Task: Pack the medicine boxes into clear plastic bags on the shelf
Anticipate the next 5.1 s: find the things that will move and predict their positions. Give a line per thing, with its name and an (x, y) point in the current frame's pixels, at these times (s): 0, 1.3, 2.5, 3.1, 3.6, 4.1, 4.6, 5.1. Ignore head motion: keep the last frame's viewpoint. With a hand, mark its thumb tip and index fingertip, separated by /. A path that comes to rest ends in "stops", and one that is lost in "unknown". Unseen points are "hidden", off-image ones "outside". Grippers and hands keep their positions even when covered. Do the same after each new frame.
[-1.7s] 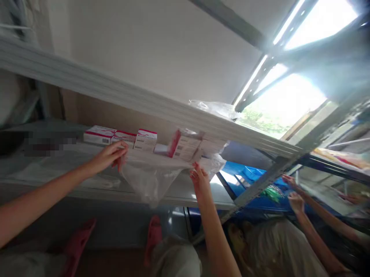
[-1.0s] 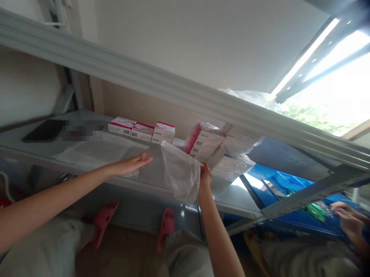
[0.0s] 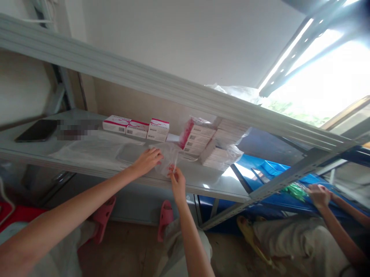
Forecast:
clear plastic bag: (166, 157) (162, 162) (169, 165) (168, 163) (168, 164) (166, 164) (169, 167) (169, 169)
left hand: (161, 161)/(162, 159) (126, 162)/(135, 163) (144, 181)/(154, 170) (161, 159)/(161, 152) (161, 159)/(160, 152) (156, 156)/(155, 149) (151, 163)/(156, 160) (149, 184)/(151, 170)
right hand: (171, 170)/(170, 165) (191, 174)/(190, 174) (199, 183)/(194, 177) (168, 157)/(173, 153) (173, 159)/(182, 153) (172, 175)/(174, 166) (183, 166)/(184, 159) (143, 155)/(143, 149)

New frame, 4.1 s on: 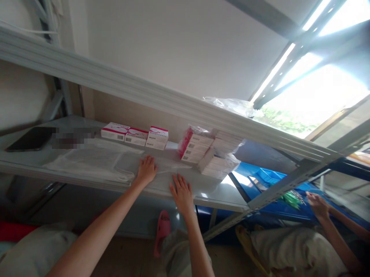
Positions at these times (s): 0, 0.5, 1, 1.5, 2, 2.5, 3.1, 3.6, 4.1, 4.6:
clear plastic bag: (165, 174) (169, 177) (169, 179) (172, 179) (175, 174) (169, 180) (173, 182) (162, 179) (163, 185) (123, 165)
left hand: (156, 165)/(155, 158) (152, 174)/(156, 170) (149, 195)/(151, 180) (148, 184)/(151, 177) (160, 166)/(158, 161) (161, 167)/(155, 159) (160, 162)/(157, 154) (129, 204)/(134, 210) (142, 195)/(146, 200) (88, 173)/(96, 181)
right hand: (172, 185)/(174, 176) (183, 176)/(184, 169) (143, 164)/(142, 158) (143, 165)/(144, 156) (159, 161)/(159, 154) (178, 169)/(180, 162) (200, 194)/(198, 183) (151, 156)/(151, 151) (156, 160)/(156, 160) (123, 132)/(123, 133)

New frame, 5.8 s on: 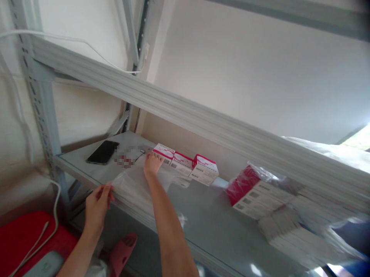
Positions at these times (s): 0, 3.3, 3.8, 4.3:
clear plastic bag: (142, 189) (153, 190) stops
right hand: (149, 155)/(148, 155) (181, 183)/(187, 178) unknown

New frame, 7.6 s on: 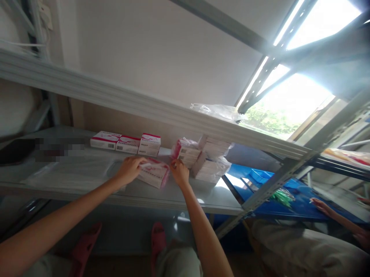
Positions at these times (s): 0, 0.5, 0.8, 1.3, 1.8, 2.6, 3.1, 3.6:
clear plastic bag: (154, 171) (152, 170) (152, 170) (152, 170) (153, 168) (138, 173) (141, 172) (142, 177)
left hand: (138, 166)/(148, 163) (143, 167)/(149, 162) (134, 166)/(138, 163) (139, 162)/(141, 161) (133, 161)/(133, 152) (121, 162)/(117, 162) (145, 180)/(148, 184) unknown
right hand: (171, 164)/(171, 164) (158, 168)/(155, 166) (166, 166)/(163, 165) (168, 164)/(165, 163) (183, 161)/(181, 155) (167, 181)/(165, 182) (155, 182)/(152, 177) (156, 186)/(156, 164)

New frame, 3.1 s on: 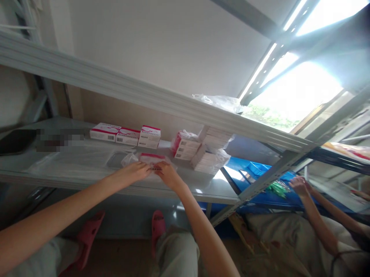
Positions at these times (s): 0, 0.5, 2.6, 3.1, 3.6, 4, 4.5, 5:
clear plastic bag: (142, 163) (142, 168) (150, 174) (151, 176) (151, 180) (150, 182) (154, 181) (154, 181)
right hand: (156, 172)/(152, 167) (156, 176)/(157, 155) (165, 162)/(163, 157) (158, 179)/(168, 161) (168, 184)/(167, 178) (166, 188)/(162, 188) (168, 179)/(167, 170) (157, 178)/(165, 156)

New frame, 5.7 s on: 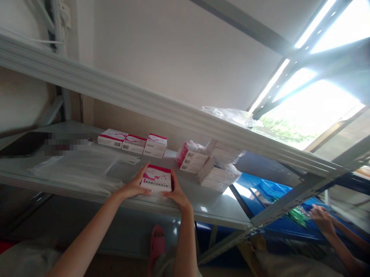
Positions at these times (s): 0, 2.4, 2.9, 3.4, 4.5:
clear plastic bag: (156, 194) (156, 194) (156, 194) (156, 194) (159, 179)
stack of pink and white medicine boxes: (157, 180) (135, 138) stops
left hand: (151, 191)/(149, 163) (131, 140)/(133, 134) (132, 141)/(134, 133) (134, 141)/(134, 132) (153, 172)/(155, 165)

